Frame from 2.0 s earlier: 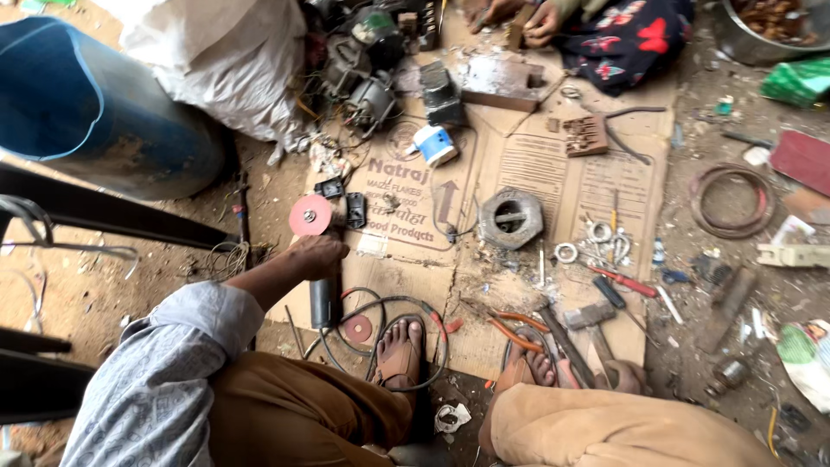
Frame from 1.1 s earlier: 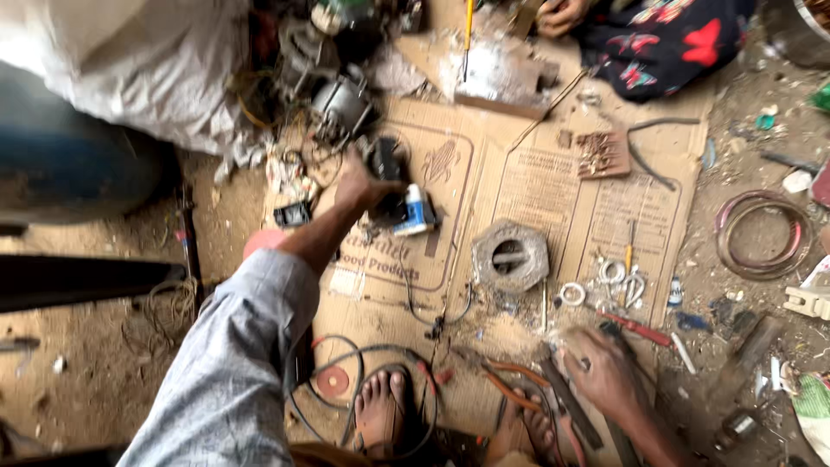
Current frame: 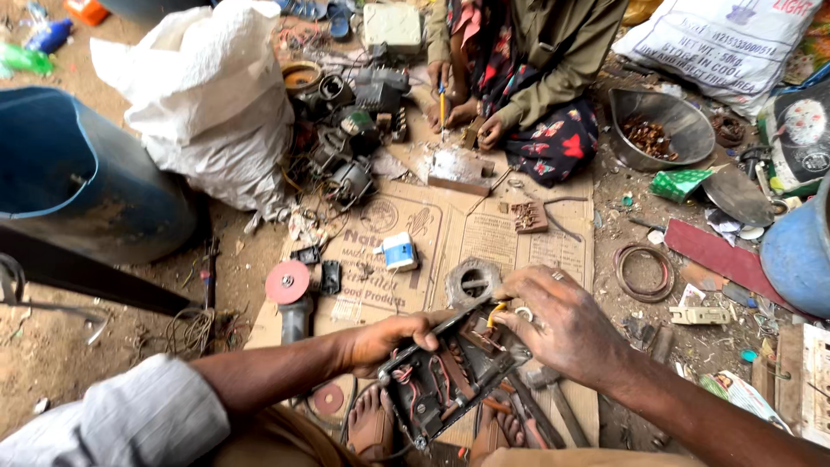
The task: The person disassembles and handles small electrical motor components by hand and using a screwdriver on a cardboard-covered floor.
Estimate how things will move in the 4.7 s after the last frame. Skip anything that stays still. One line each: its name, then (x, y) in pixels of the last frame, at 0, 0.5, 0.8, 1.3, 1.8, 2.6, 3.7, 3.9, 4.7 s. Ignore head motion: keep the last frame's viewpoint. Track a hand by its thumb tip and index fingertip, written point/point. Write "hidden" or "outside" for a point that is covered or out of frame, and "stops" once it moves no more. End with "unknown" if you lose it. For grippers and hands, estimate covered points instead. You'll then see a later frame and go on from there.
black metal electrical switch box: (450, 372) (431, 347) (431, 282) (463, 265) (534, 238) (392, 300) (373, 404) (374, 399) (384, 410)
red-handled screwdriver: (570, 342) (570, 342) (570, 342) (570, 342) (568, 349) (564, 320) (465, 382) (449, 387) (466, 379)
left hand: (431, 339)/(456, 343) (430, 303)/(443, 303) (398, 284)/(406, 294) (397, 293)/(412, 281) (399, 274)/(407, 269) (351, 286)/(394, 320) (363, 384)/(386, 384) (367, 384)/(384, 385) (378, 393)/(394, 386)
right hand: (499, 323)/(500, 297) (499, 312)/(502, 277) (547, 342)/(543, 320) (577, 388)/(581, 370) (580, 369)/(582, 351) (562, 331)/(558, 312) (488, 387)/(465, 365) (481, 399)/(461, 374) (468, 390)/(456, 366)

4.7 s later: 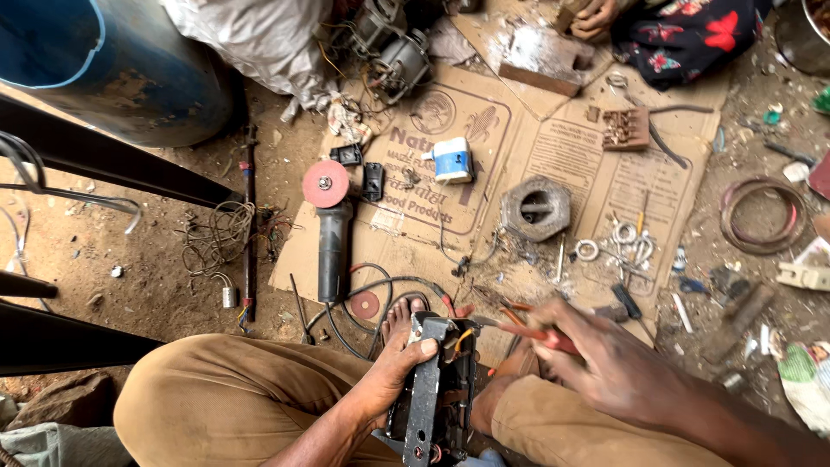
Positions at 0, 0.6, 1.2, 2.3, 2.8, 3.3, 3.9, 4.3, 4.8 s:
black metal electrical switch box: (434, 389) (444, 413) (446, 415) (426, 394) (427, 392) (430, 400) stops
red-handled screwdriver: (534, 335) (485, 344) (505, 321) (537, 350) (538, 354) (529, 350) (526, 338) stops
left hand: (430, 341)/(448, 327) (452, 371)/(470, 363) (440, 365)/(468, 366) (424, 351)/(415, 305) (432, 363)/(420, 310) (442, 364)/(436, 330) (439, 349)/(422, 303) (437, 346)/(428, 309) (436, 349)/(436, 322)
right hand: (537, 359)/(525, 326) (489, 361)/(471, 339) (490, 355)/(476, 321) (557, 371)/(544, 343) (553, 370)/(538, 350) (570, 371)/(546, 341) (577, 364)/(564, 332) (573, 353)/(560, 329) (571, 350)/(550, 323)

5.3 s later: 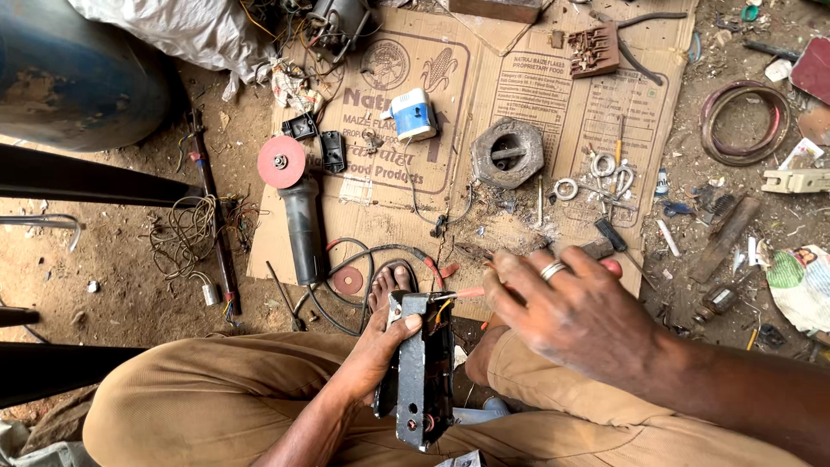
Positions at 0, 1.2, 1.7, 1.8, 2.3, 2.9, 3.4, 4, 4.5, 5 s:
black metal electrical switch box: (418, 367) (433, 379) (436, 376) (435, 377) (434, 376) (409, 368) (411, 366) (404, 351) (392, 348) (405, 353)
red-handled screwdriver: (480, 292) (456, 329) (456, 315) (457, 317) (441, 291) hidden hidden (453, 350) (484, 423) (480, 392)
left hand: (413, 319)/(417, 299) (425, 325)/(449, 324) (423, 324)/(443, 329) (426, 323)/(443, 330) (423, 324)/(441, 326) (349, 309)/(417, 303) (354, 306)/(421, 305) (337, 300)/(416, 289) (322, 296)/(412, 280) (342, 302)/(416, 294)
right hand: (520, 294)/(508, 271) (471, 326)/(455, 307) (458, 320)/(450, 305) (458, 318)/(449, 306) (452, 314)/(451, 304) (503, 287)/(482, 269) (488, 314)/(436, 276) (494, 338)/(438, 310) (499, 426)/(441, 411) (495, 400)/(441, 365)

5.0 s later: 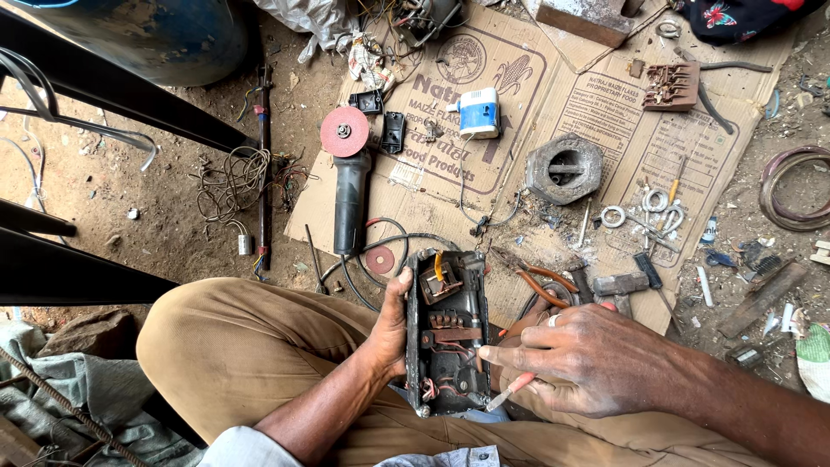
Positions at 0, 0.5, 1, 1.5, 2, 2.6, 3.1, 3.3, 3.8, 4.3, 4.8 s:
black metal electrical switch box: (449, 332) (453, 339) (454, 344) (461, 357) (463, 367) (453, 339) (450, 334) (446, 332) (447, 328) (455, 329) (453, 317)
red-handled screwdriver: (521, 383) (504, 391) (508, 358) (499, 342) (493, 340) (534, 304) (523, 322) (526, 321) (531, 325) (515, 324) (537, 327)
left hand: (401, 269)/(467, 279) (416, 280)/(467, 279) (422, 284)/(465, 284) (451, 296)/(484, 283) (453, 295)/(489, 307) (419, 276)/(468, 286) (427, 285)/(459, 263) (422, 287)/(456, 257) (437, 300)/(447, 252) (445, 304)/(451, 265) (448, 311)/(439, 248)
right hand: (536, 394)/(486, 350) (512, 405)/(457, 352) (512, 378)/(468, 309) (503, 343)/(479, 300) (514, 330)/(486, 297) (573, 348)/(533, 295) (548, 335)/(533, 312) (546, 339)/(534, 311) (548, 342)/(533, 323) (581, 365)/(547, 317) (551, 343)/(540, 329)

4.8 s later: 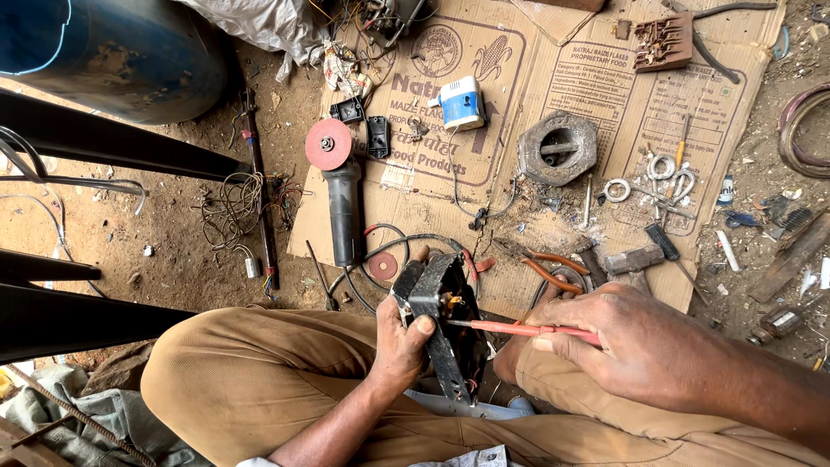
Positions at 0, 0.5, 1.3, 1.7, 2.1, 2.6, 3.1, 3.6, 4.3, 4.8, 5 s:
black metal electrical switch box: (441, 327) (442, 326) (442, 319) (442, 317) (441, 320) (441, 320) (427, 291) (420, 305) (444, 337) stops
red-handled screwdriver: (525, 330) (502, 325) (523, 330) (521, 330) (519, 328) (521, 328) (548, 298) (549, 301) (516, 329) stops
left hand: (428, 324)/(424, 255) (437, 324)/(424, 258) (432, 324)/(421, 255) (431, 328)/(418, 258) (426, 325)/(418, 259) (428, 322)/(421, 258) (455, 309)/(397, 251) (405, 275)/(399, 253) (386, 296)/(431, 262) (399, 308)/(438, 255) (402, 311)/(440, 256)
right hand: (538, 345)/(531, 330) (571, 350)/(535, 315) (543, 344)/(525, 326) (544, 343)/(529, 329) (540, 343)/(529, 332) (544, 342)/(532, 328) (556, 316)/(546, 301) (566, 321)/(552, 303) (545, 348)/(528, 325) stops

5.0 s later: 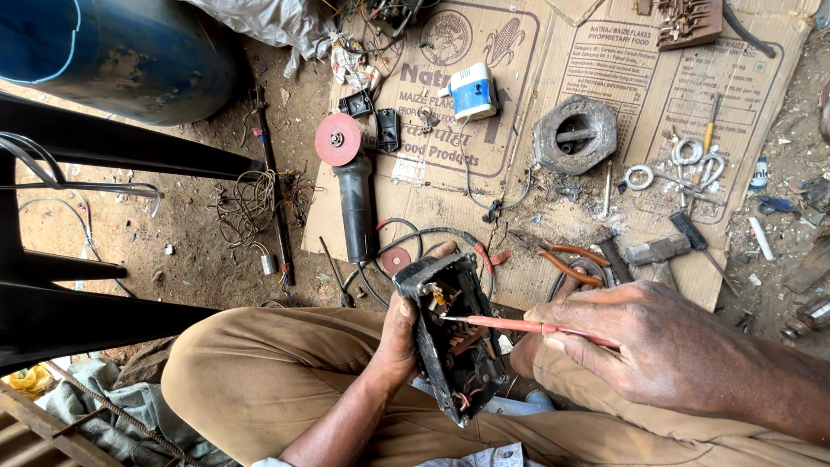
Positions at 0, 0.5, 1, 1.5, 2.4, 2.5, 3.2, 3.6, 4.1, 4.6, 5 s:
black metal electrical switch box: (453, 337) (453, 337) (448, 328) (446, 320) (444, 321) (443, 324) (445, 328) (450, 330) (453, 338) (457, 339) (461, 343)
red-handled screwdriver: (529, 326) (527, 327) (524, 325) (514, 322) (533, 341) (530, 345) (513, 341) (533, 352) (514, 349) (523, 359) (523, 358)
left hand: (405, 309)/(447, 249) (408, 312)/(447, 249) (413, 307)/(434, 247) (408, 296)/(430, 245) (445, 331)/(437, 267) (446, 335)/(436, 270) (449, 339)/(440, 286) (451, 348)/(444, 289) (443, 351)/(446, 294) (456, 357)/(452, 291) (442, 354)/(442, 292)
right hand: (561, 348)/(537, 322) (556, 350)/(534, 326) (559, 353)/(537, 326) (554, 362)/(524, 322) (542, 365)/(525, 345) (541, 370)/(526, 349) (569, 372)/(532, 332) (545, 366)/(522, 359) (571, 385)/(535, 342) (570, 381)/(538, 364) (565, 385)/(558, 380)

